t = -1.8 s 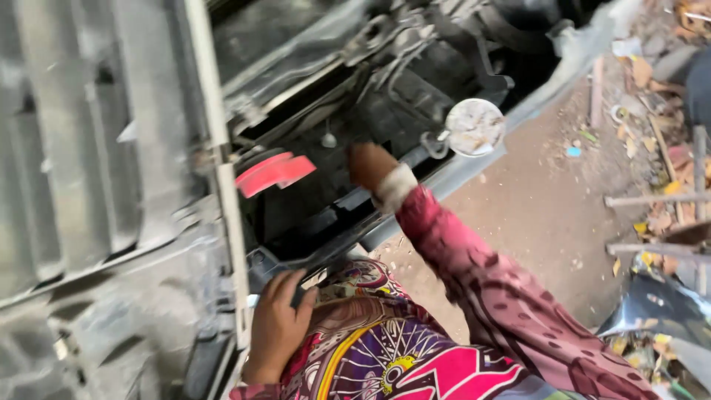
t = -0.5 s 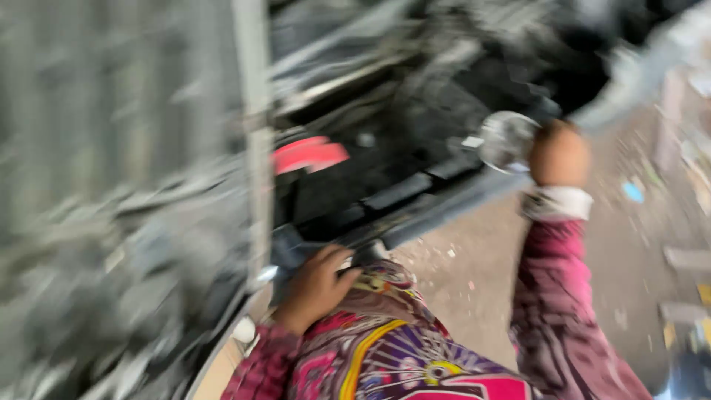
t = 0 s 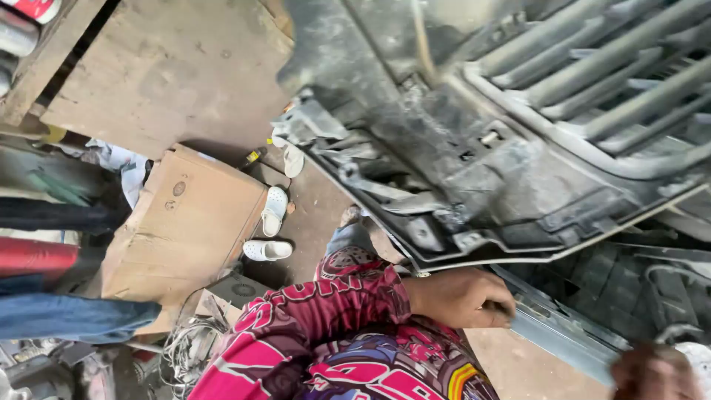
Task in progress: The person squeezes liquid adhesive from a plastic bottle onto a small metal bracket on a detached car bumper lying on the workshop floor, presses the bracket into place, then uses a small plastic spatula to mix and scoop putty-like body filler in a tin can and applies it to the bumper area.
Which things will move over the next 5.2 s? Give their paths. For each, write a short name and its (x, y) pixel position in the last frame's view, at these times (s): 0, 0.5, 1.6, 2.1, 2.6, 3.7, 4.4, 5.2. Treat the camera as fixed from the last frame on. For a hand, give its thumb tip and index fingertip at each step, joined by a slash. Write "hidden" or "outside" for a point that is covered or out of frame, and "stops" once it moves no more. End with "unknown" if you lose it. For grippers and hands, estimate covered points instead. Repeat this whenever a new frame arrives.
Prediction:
left hand: (503, 329)/(506, 316) (376, 276)/(380, 265) (281, 190)/(297, 191) (286, 188)/(303, 191) (285, 181)/(301, 188) (290, 185)/(305, 191) (289, 187)/(305, 194) (300, 202)/(315, 205)
right hand: (652, 349)/(638, 345) (420, 259)/(411, 262) (302, 162)/(294, 147) (308, 167)/(297, 151) (308, 168)/(296, 153) (307, 166)/(294, 150) (304, 164)/(297, 148) (298, 169)/(291, 152)

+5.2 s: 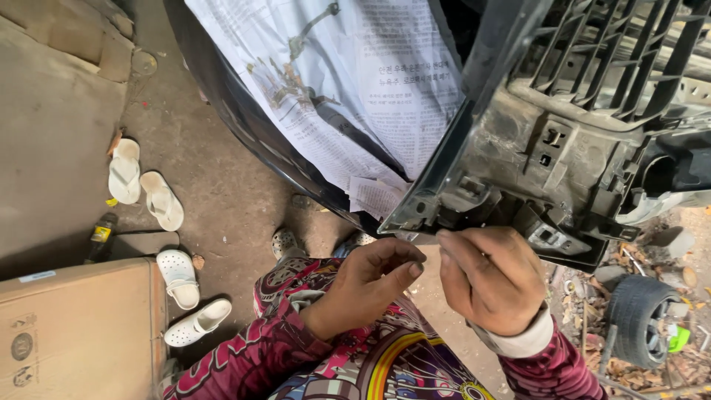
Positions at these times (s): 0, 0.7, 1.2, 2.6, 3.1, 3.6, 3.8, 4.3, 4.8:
small white scoop spatula: (427, 238) hidden hidden hidden (440, 266) (410, 234) (411, 234) (406, 234) (404, 238)
left hand: (419, 269)/(423, 261) (502, 292)/(495, 288) (512, 279)/(508, 275) (523, 281)/(516, 269) (443, 291)/(442, 278) (422, 292)/(422, 280) stops
right hand: (449, 245)/(450, 235) (561, 287)/(559, 282) (602, 221)/(605, 218) unknown

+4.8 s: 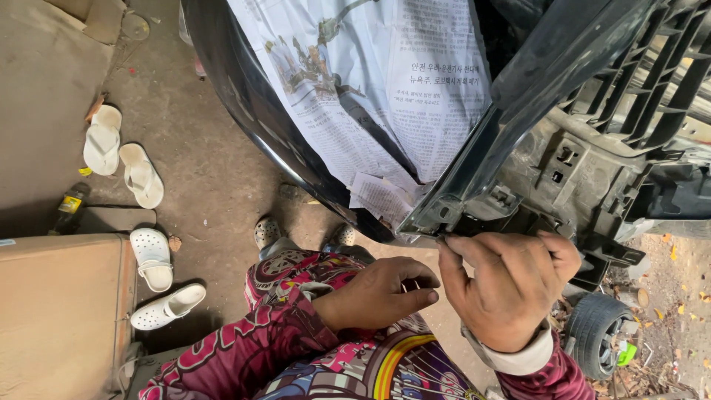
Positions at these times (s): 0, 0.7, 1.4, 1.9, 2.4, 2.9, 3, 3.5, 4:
round tin can of gray powder: (575, 229) (575, 229) (575, 229) (575, 229) (570, 229) (576, 266) (551, 277) (417, 276) (402, 267)
small white scoop spatula: (425, 240) (426, 238) hidden hidden hidden hidden hidden (437, 303) (422, 289)
left hand: (432, 298)/(431, 285) (430, 297)/(432, 283) (433, 298)/(433, 285) (438, 288)/(437, 284) (469, 279)/(464, 276) (439, 276)/(433, 266) (449, 280)/(444, 273) (394, 257)/(396, 250) (381, 238)/(388, 221)
right hand: (443, 242)/(459, 245) (445, 243)/(458, 245) (469, 275)/(484, 274) (613, 282)/(615, 280) (560, 238)/(564, 235) (562, 281)/(565, 280) (538, 296)/(541, 296) (414, 320)/(421, 316) (427, 300)/(443, 278)

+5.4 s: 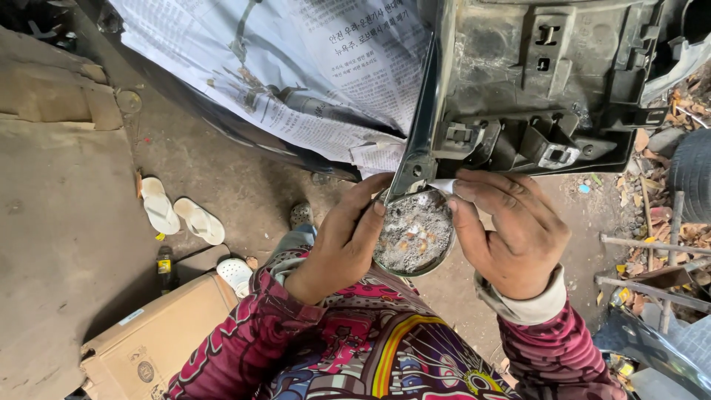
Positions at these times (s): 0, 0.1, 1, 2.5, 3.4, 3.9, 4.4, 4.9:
round tin can of gray powder: (410, 230) (409, 231) (399, 233) (393, 219) (396, 218) (408, 219) stops
small white scoop spatula: (442, 186) (442, 185) (426, 223) (416, 210) (423, 214) (459, 234) (487, 217) (461, 197)
left hand: (379, 207)/(386, 177) (379, 209)/(388, 178) (371, 207)/(384, 178) (367, 197)/(383, 171) (372, 192)/(387, 168) (378, 191)/(391, 165) (376, 185)/(390, 162) (376, 186)/(392, 163)
right hand: (455, 195)/(466, 186) (454, 196)/(466, 186) (442, 229)/(446, 215) (440, 193)/(455, 191) (429, 226)/(443, 203) (466, 238)/(470, 206) (497, 228)/(502, 202) (474, 202)/(483, 180)

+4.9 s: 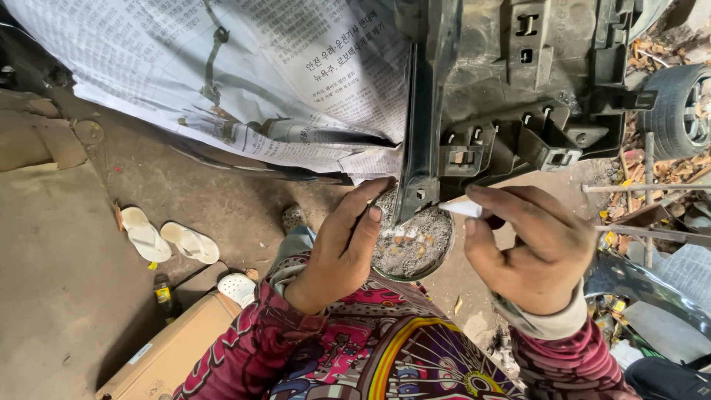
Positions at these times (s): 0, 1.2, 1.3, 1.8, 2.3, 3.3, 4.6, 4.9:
round tin can of gray powder: (409, 236) (407, 235) (407, 234) (408, 234) (407, 236) (406, 237) (417, 223) (422, 223)
small white scoop spatula: (461, 208) (451, 201) (452, 201) (451, 203) (441, 208) (452, 200) (427, 227) (408, 250)
right hand: (476, 214)/(482, 193) (458, 206)/(467, 182) (459, 206)/(468, 182) (461, 208)/(470, 182) (452, 218)/(457, 191) (457, 209)/(468, 191) (436, 243)/(441, 220) (466, 231)/(473, 209)

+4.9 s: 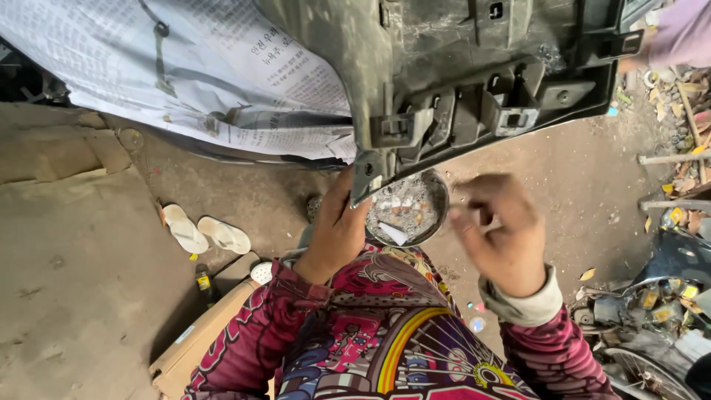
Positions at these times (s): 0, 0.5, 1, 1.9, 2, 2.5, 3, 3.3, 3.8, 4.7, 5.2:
round tin can of gray powder: (407, 206) (430, 208) (419, 226) (318, 234) (317, 238) (328, 249) (331, 237) (329, 234) (318, 220) (346, 232) (343, 225)
small white scoop spatula: (392, 233) (421, 237) (412, 254) (295, 255) (294, 256) hidden hidden hidden hidden hidden (325, 248)
left hand: (370, 191)/(376, 161) (432, 207)/(431, 181) (425, 214)/(418, 205) (324, 162)/(314, 153) (336, 152)/(333, 145) (349, 166)/(347, 163) (347, 167)/(349, 166) (352, 168)/(354, 161) (345, 176)/(348, 156) (335, 190)/(354, 170) (331, 179)/(346, 158)
right hand: (447, 211)/(453, 187) (474, 210)/(449, 201) (460, 225)/(438, 217) (348, 248)/(345, 230) (347, 249)/(343, 232) (359, 250)/(350, 234) (362, 244)/(345, 242) (362, 245)/(345, 241) (363, 245)/(349, 236) (376, 244)/(363, 228) (377, 245)/(360, 235)

